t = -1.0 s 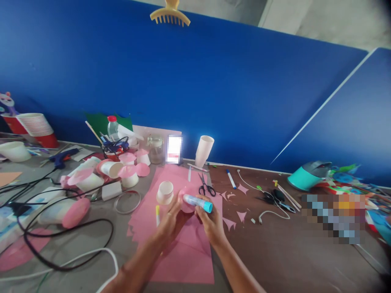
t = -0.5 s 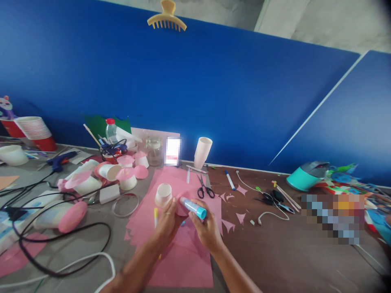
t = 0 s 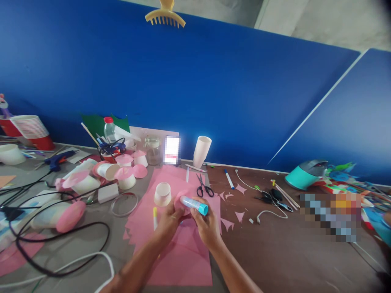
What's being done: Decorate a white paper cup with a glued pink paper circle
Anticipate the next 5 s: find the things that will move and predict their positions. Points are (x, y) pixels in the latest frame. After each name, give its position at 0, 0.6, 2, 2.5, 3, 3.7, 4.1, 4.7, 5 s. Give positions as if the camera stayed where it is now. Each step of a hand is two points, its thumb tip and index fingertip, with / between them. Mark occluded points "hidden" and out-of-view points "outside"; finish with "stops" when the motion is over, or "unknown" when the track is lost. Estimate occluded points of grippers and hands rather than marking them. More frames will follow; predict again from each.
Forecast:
blue and white glue stick: (195, 205) (197, 207) (208, 204) (200, 209) (210, 204) (196, 210) (199, 207) (196, 210) (191, 213)
pink paper circle: (183, 202) (185, 204) (188, 213) (187, 214) (186, 211) (185, 206) (184, 207) (181, 209) (178, 212)
left hand: (188, 205)/(187, 198) (186, 212)/(190, 200) (186, 222)/(192, 213) (187, 225)/(192, 219) unknown
right hand: (194, 207)/(192, 200) (195, 209)/(193, 199) (208, 205)/(205, 197) (197, 211)/(196, 202) (211, 204)/(208, 197) (191, 212)/(189, 204) (197, 206)/(194, 202) (195, 210)/(193, 204) (193, 212)/(189, 207)

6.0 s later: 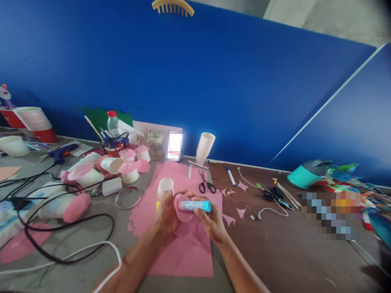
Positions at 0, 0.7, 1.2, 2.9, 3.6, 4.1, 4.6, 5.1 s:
left hand: (176, 188)/(185, 191) (184, 197)/(187, 194) unknown

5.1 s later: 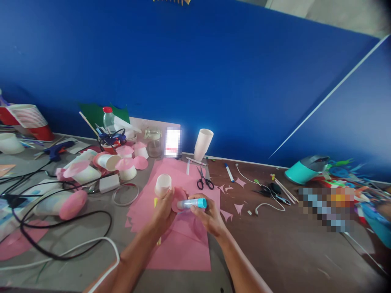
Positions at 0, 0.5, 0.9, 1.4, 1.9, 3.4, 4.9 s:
blue and white glue stick: (192, 203) (205, 196) (208, 193) (198, 202) (193, 205) stops
pink paper circle: (178, 199) (183, 203) (190, 208) (187, 207) (184, 209) stops
blue glue stick cap: hidden hidden (175, 199) (171, 193) (166, 192) stops
left hand: (178, 186)/(182, 190) (187, 193)/(188, 196) (194, 210)/(198, 204) (185, 198)/(188, 196) (186, 204)/(186, 202) (179, 203)/(181, 208) (182, 202)/(183, 206)
right hand: (191, 205)/(189, 202) (209, 191)/(206, 192) (214, 186)/(208, 190) (196, 201)/(196, 202) (189, 209)/(189, 211) (189, 211)/(186, 210) (192, 212)/(187, 210)

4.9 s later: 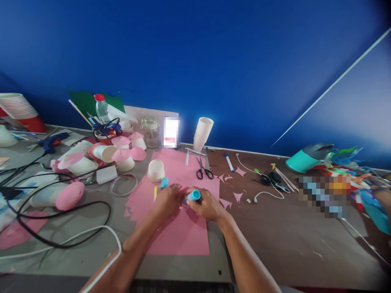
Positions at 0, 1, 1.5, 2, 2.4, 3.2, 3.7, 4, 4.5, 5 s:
blue and white glue stick: (193, 196) (197, 191) (197, 194) (196, 192) (196, 189) (199, 190) (197, 188) (196, 190) (201, 190) (198, 187)
pink paper circle: (185, 199) (186, 197) (186, 197) (186, 195) (186, 193) (186, 193) (186, 191) (187, 192) (188, 194) (185, 187)
left hand: (181, 192)/(182, 195) (184, 192)/(183, 189) (179, 193)/(182, 187) unknown
right hand: (191, 201)/(186, 199) (192, 193)/(190, 190) (193, 196)/(193, 198) (193, 193)/(191, 191) (191, 191)/(190, 189) (197, 189)/(196, 190) (193, 189)/(192, 188) (193, 191)/(192, 190) (197, 191)/(195, 194) (196, 186)/(194, 187)

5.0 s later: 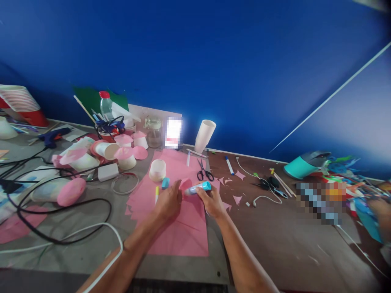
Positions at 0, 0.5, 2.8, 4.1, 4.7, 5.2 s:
blue and white glue stick: (199, 188) (198, 192) (216, 178) (210, 179) (208, 181) (207, 182)
short white paper cup: (157, 170) (157, 170) (178, 180) (188, 189) stops
blue glue stick cap: (165, 183) (166, 183) hidden hidden (190, 210) (190, 210)
left hand: (179, 190)/(181, 181) (179, 194)/(183, 186) (175, 177)/(181, 180) (191, 192)/(192, 179) (189, 190)/(188, 174) (189, 189)/(190, 175)
right hand: (197, 187)/(195, 188) (193, 192)/(192, 191) (221, 177)/(216, 174) (214, 179)/(210, 175) (212, 180)/(208, 178) (212, 180)/(207, 179)

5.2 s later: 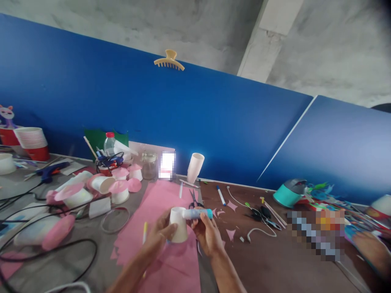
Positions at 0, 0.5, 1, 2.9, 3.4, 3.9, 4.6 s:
blue and white glue stick: (197, 214) (199, 212) (199, 212) (199, 209) (192, 211) (185, 221) (176, 223)
short white paper cup: (178, 225) (179, 224) (178, 223) (167, 213) (161, 213) stops
left hand: (180, 223)/(182, 207) (180, 221)/(184, 212) (179, 221)/(182, 208) (170, 214)/(163, 200) (168, 216)/(158, 199) unknown
right hand: (201, 213)/(198, 211) (202, 211)/(199, 210) (202, 210)/(199, 209) (198, 214)/(198, 204) (192, 218)/(200, 202) (192, 224)/(186, 213) (183, 230)/(183, 230)

